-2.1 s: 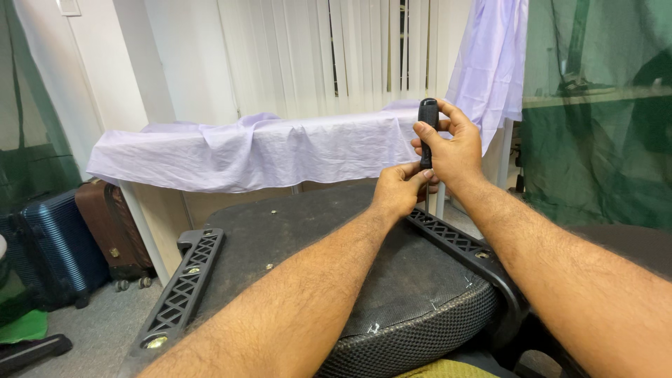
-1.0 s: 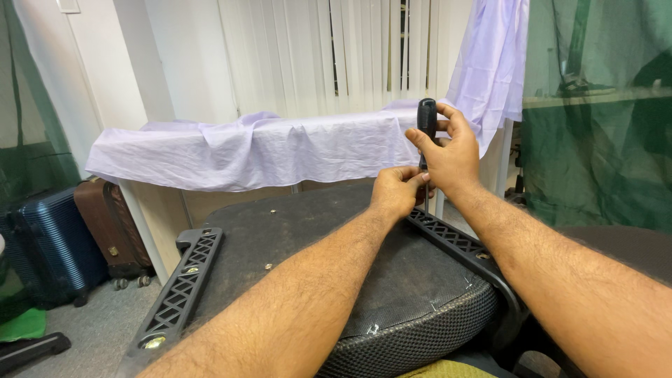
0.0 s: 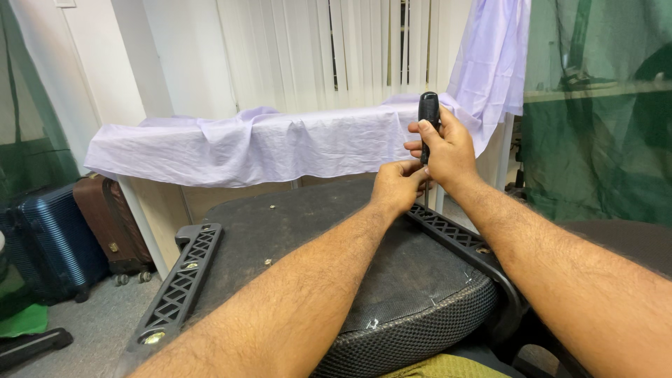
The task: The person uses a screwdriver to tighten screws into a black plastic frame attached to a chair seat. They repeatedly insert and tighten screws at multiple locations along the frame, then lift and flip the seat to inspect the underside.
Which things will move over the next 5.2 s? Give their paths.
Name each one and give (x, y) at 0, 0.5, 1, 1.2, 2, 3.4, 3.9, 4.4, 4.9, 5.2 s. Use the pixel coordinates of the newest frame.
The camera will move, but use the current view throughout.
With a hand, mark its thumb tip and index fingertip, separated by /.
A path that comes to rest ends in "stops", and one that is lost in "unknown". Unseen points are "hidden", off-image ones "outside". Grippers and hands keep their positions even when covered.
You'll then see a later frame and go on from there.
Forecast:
right hand: (421, 121)/(423, 106) (417, 127)/(417, 120) (416, 129)/(425, 117) (421, 124)/(415, 123) (418, 123)/(425, 101) (410, 134)/(429, 117) (414, 133)/(419, 128) (412, 128)/(431, 105) (417, 126)/(422, 104) (420, 122)/(421, 102)

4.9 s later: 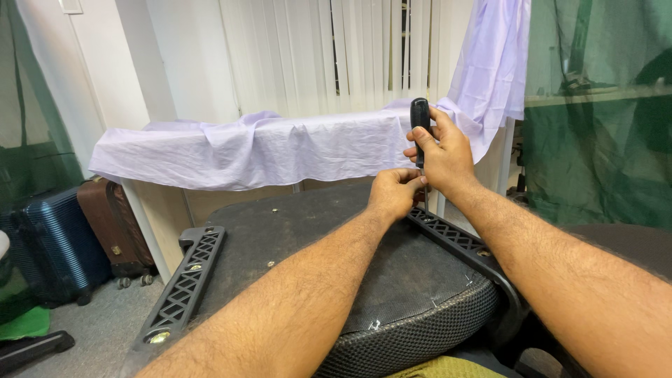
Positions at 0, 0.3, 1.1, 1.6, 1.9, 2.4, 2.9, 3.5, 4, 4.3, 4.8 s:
right hand: (418, 130)/(423, 109) (421, 127)/(422, 107) (417, 130)/(416, 124) (409, 139)/(432, 122) (411, 139)/(423, 132) (414, 131)/(417, 125) (409, 139)/(437, 102) (420, 131)/(433, 108) (420, 120)/(431, 108) (410, 131)/(428, 120) (416, 131)/(424, 129)

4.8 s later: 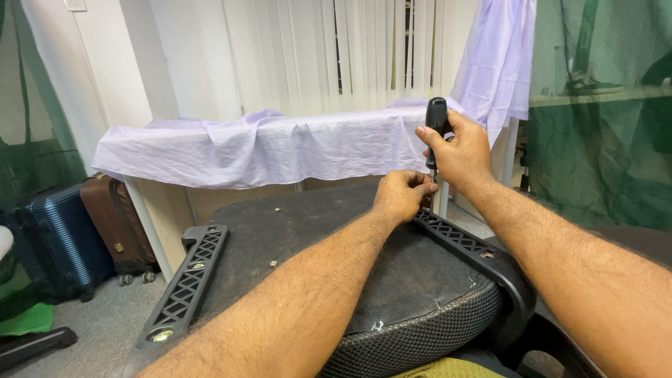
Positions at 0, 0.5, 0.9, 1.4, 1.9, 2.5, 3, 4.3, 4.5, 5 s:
right hand: (420, 131)/(428, 129) (426, 127)/(421, 116) (416, 129)/(432, 95) (420, 123)/(430, 95) (403, 138)/(415, 95) (409, 139)/(425, 91) (411, 137)/(442, 97) (413, 139)/(425, 124) (413, 138)/(428, 123) (407, 142)/(431, 126)

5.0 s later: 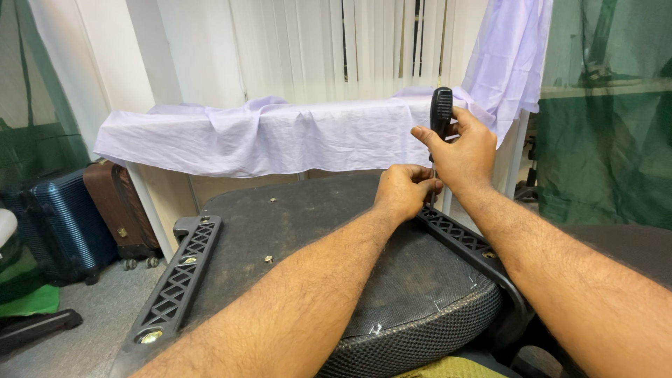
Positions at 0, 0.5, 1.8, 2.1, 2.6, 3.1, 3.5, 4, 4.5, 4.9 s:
right hand: (415, 133)/(440, 117) (422, 129)/(439, 122) (437, 122)/(427, 121) (419, 132)/(448, 110) (429, 124)/(421, 124) (418, 134)/(434, 115) (427, 130)/(424, 121) (421, 132)/(441, 112) (432, 125)/(431, 114) (433, 121)/(444, 95)

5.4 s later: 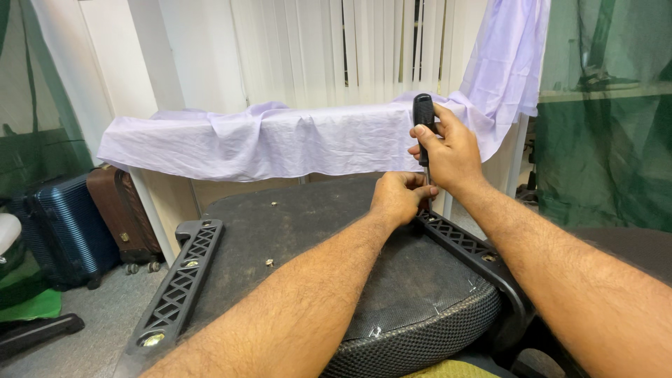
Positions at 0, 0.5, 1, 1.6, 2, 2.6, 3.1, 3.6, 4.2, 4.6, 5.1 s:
right hand: (417, 130)/(425, 107) (513, 202)/(463, 210) (494, 185)/(469, 190) (403, 123)/(412, 73) (409, 123)/(415, 82) (410, 124)/(421, 85) (413, 125)/(425, 96) (410, 125)/(431, 87) (408, 137)/(440, 88) (415, 136)/(435, 102) (410, 130)/(429, 89)

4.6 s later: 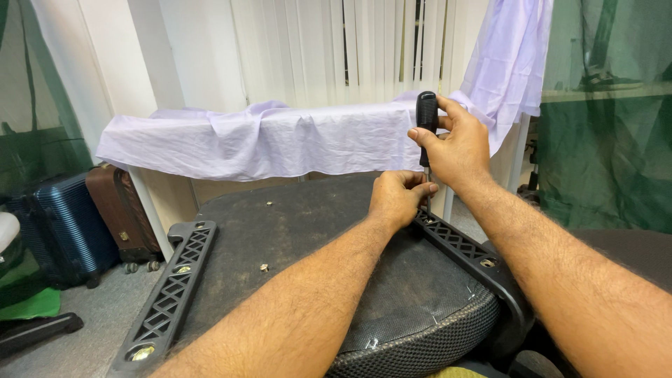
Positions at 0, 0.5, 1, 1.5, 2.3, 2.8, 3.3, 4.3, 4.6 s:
left hand: (434, 188)/(431, 186) (434, 183)/(436, 183) (430, 171)/(433, 158) (435, 177)/(437, 171) (436, 182)/(430, 181) (433, 179)/(435, 176) stops
right hand: (415, 133)/(435, 98) (410, 127)/(429, 85) (420, 114)/(427, 81) (415, 125)/(431, 82) (416, 127)/(430, 84) (416, 134)/(438, 81) (432, 120)/(440, 70) (418, 132)/(442, 79) (427, 121)/(443, 71)

